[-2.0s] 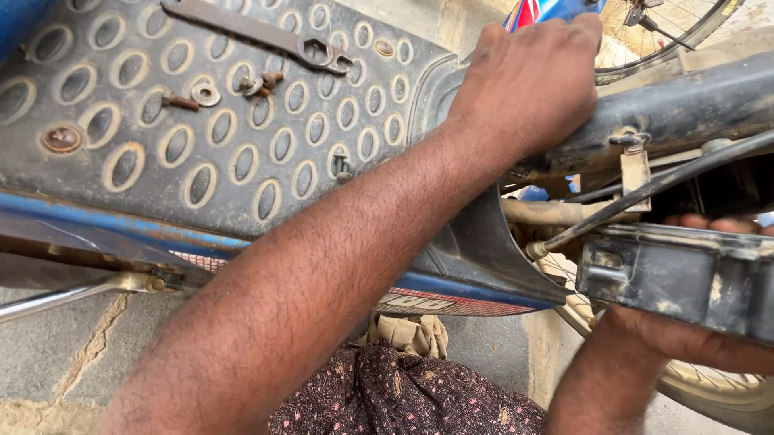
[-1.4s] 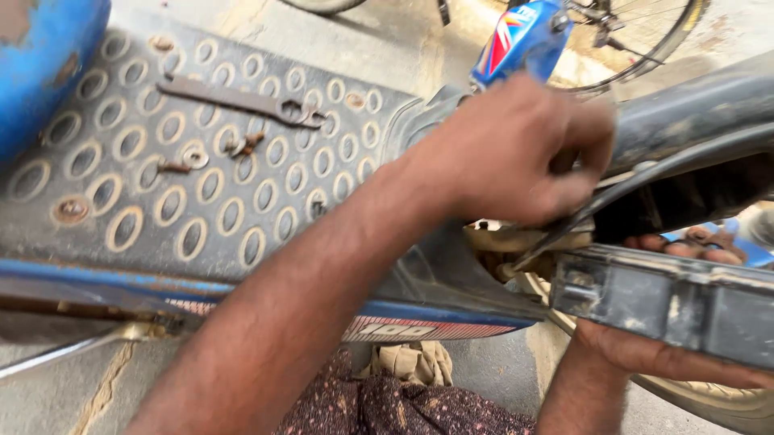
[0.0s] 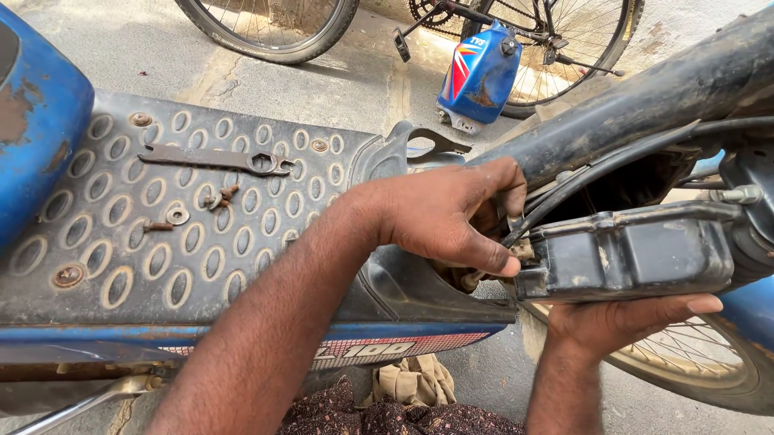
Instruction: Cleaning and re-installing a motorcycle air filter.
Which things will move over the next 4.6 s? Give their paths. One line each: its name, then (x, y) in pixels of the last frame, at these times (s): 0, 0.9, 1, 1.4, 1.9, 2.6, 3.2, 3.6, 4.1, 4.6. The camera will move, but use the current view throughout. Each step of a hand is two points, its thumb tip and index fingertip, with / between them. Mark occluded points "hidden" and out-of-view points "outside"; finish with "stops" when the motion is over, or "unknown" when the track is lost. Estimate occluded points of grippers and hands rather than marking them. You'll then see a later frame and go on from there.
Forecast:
black plastic air filter box: (626, 254) (619, 272) (618, 275) (606, 274) (612, 276) (617, 275) (613, 272) (613, 273) (599, 256) (603, 260)
left hand: (509, 279)/(506, 217) (467, 292)/(475, 248) (460, 293)/(478, 249) (444, 299)/(467, 282) (447, 299)/(485, 267) (459, 300)/(487, 276) (454, 282)/(478, 271) (460, 284)/(480, 274) (458, 252)/(472, 241) (573, 194)/(560, 120)
right hand: (617, 293)/(708, 284) (633, 301)/(695, 262) (642, 302)/(704, 255) (645, 299)/(696, 257) (640, 302)/(710, 268) (635, 300)/(712, 269) (630, 305)/(712, 274) (623, 296)/(704, 274) (585, 266)/(681, 248) (593, 271)/(677, 244)

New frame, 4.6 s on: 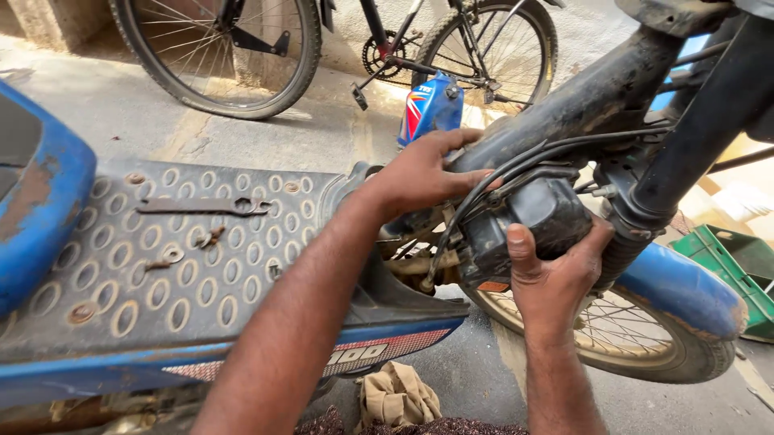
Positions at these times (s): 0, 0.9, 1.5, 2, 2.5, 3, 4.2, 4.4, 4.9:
black plastic air filter box: (524, 225) (503, 224) (497, 214) (535, 204) (536, 212) (541, 216) (520, 217) (520, 217) (526, 219)
left hand: (492, 178)/(478, 125) (462, 206)/(468, 128) (475, 228)/(469, 120) (495, 210)/(492, 106) (493, 207)/(496, 121) (515, 180)/(506, 145) (500, 253)/(499, 90) (510, 247)/(505, 90) (517, 248)/(520, 86)
right hand: (512, 231)/(577, 205) (491, 217)/(540, 183) (483, 206)/(535, 170) (506, 210)/(593, 184) (516, 212)/(594, 183) (517, 221)/(594, 193) (555, 227)/(586, 192) (558, 258)/(566, 227) (522, 293)/(557, 275)

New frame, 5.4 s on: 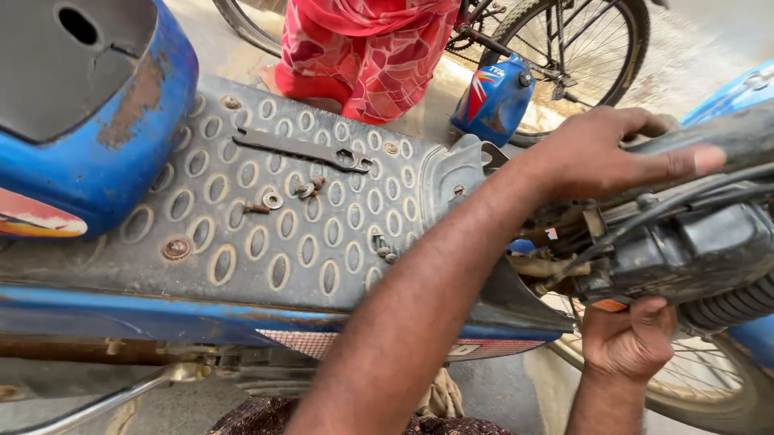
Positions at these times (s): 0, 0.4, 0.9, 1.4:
black plastic air filter box: (675, 254) (718, 231) (740, 220) (690, 239)
left hand: (709, 188)/(669, 128) (713, 118)/(655, 144) (753, 136)/(719, 127) (675, 181)/(616, 174)
right hand: (660, 300)/(659, 261) (696, 283)/(671, 250) (710, 267)/(691, 225) (662, 285)/(659, 244)

